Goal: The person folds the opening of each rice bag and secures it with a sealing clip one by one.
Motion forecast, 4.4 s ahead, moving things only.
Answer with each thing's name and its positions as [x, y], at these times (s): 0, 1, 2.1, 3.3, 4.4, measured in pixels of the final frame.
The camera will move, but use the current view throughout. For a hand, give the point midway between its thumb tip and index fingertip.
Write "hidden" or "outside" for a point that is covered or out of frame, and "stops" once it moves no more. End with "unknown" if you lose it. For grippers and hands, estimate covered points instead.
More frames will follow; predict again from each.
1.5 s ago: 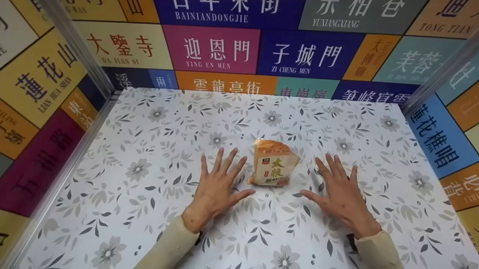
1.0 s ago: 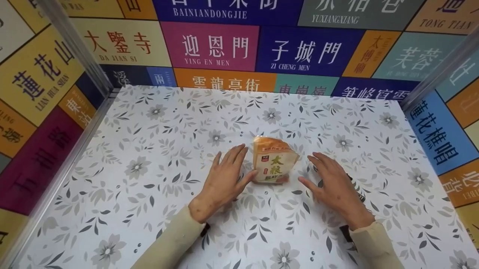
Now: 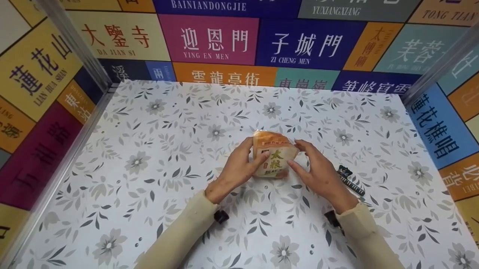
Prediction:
left hand: [272, 142] [279, 140] [284, 136] [287, 138] [285, 141]

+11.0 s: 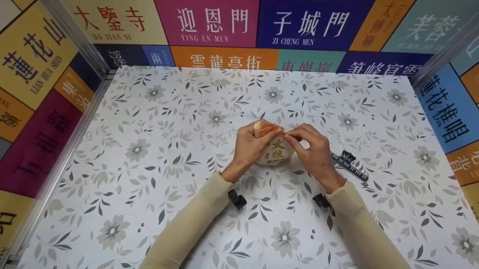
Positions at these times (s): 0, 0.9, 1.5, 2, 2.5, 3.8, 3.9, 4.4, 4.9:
right hand: [289, 133] [291, 134] [290, 133] [291, 135] [293, 138] [298, 143] stops

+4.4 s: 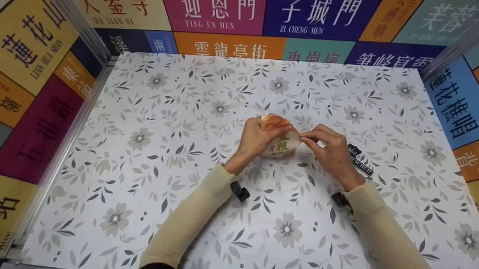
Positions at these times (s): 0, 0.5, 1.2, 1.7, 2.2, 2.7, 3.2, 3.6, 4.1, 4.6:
black piano-pattern sealing clip: [357, 159] [357, 159] [357, 159] [357, 159] [357, 159] [357, 159] [357, 159] [357, 159] [357, 159] [343, 151]
right hand: [305, 135] [305, 134] [299, 131] [297, 127] [296, 127] [297, 128] [297, 128] [306, 128] [328, 135] [347, 140]

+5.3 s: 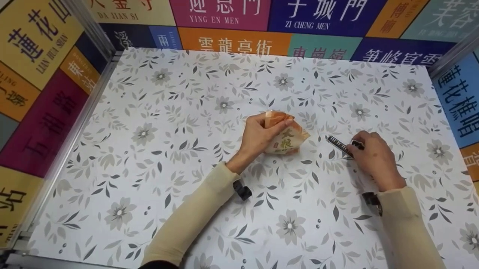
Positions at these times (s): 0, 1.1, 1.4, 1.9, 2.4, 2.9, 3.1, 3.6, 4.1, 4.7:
black piano-pattern sealing clip: [348, 149] [343, 147] [341, 146] [328, 139] [323, 142] [321, 144] [320, 143] [318, 142] [317, 141] [314, 141]
right hand: [353, 141] [351, 137] [350, 136] [339, 134] [337, 139] [334, 141] [333, 140] [329, 138] [328, 135] [325, 133]

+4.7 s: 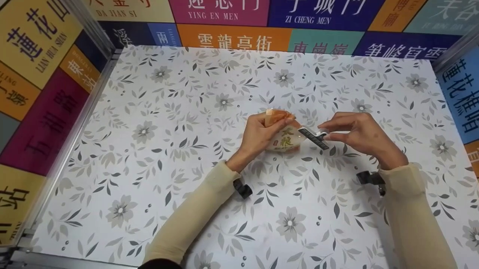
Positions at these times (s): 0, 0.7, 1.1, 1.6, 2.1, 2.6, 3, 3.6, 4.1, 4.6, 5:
black piano-pattern sealing clip: [314, 137] [313, 137] [314, 136] [314, 136] [312, 134] [310, 134] [311, 134] [307, 131] stops
right hand: [325, 130] [322, 128] [322, 128] [322, 127] [321, 126] stops

